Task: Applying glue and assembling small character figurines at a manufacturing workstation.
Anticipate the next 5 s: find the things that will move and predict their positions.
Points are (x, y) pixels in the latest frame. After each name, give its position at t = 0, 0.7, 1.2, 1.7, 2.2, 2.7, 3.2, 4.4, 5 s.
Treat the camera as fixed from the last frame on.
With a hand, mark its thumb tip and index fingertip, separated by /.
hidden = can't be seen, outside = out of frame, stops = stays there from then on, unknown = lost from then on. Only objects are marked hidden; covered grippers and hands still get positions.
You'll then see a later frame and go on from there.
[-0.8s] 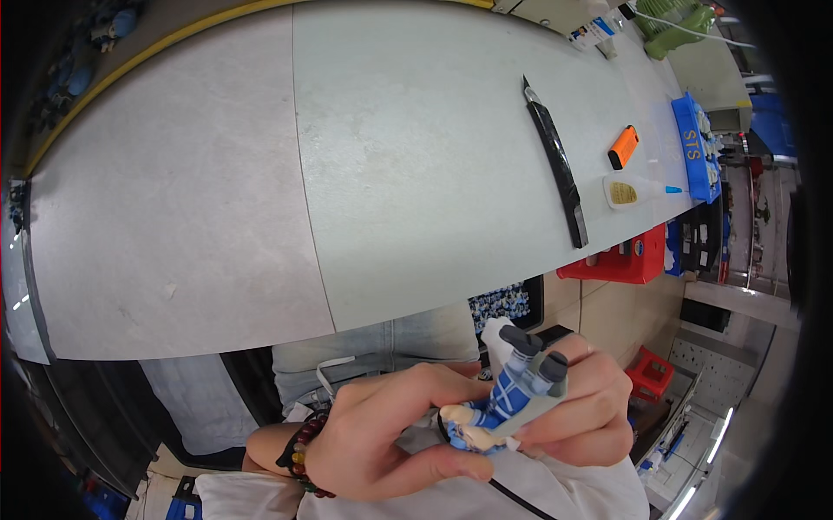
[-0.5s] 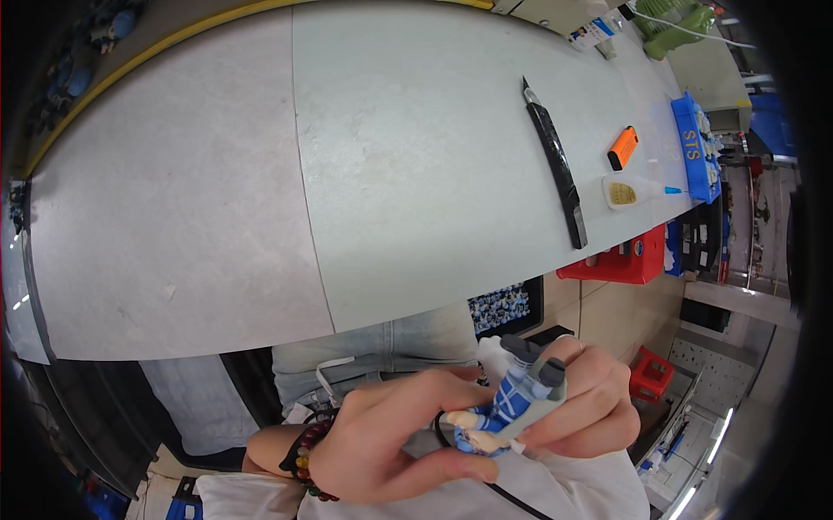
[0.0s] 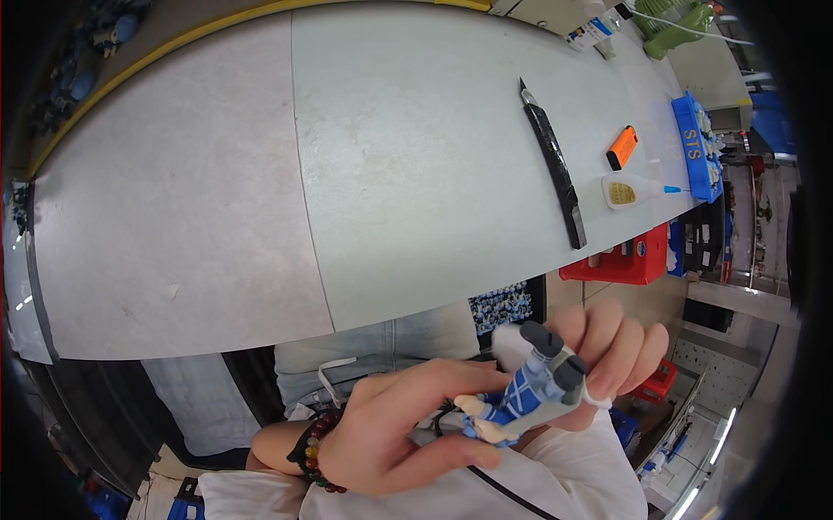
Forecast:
blue and gray character figurine: (525, 393) (509, 395) (481, 397) (477, 403) (381, 391) (243, 443) (152, 332) hidden hidden
small white cloth: (510, 347) (552, 338) (494, 164) stops
left hand: (491, 457)/(497, 379) (470, 444)/(467, 369) (455, 434)/(459, 376) (457, 425)/(455, 366) (391, 419)/(402, 356) (230, 454)/(229, 413) (155, 334)/(152, 324) (123, 317)/(122, 314) (169, 7)/outside
right hand: (600, 391)/(614, 389) (573, 353)/(613, 359) (534, 384)/(539, 321) (469, 421)/(410, 344) (658, 301)/(689, 256) (639, 167)/(651, 155) (640, 159)/(648, 152) (650, 172)/(648, 169) (611, 180)/(616, 180)

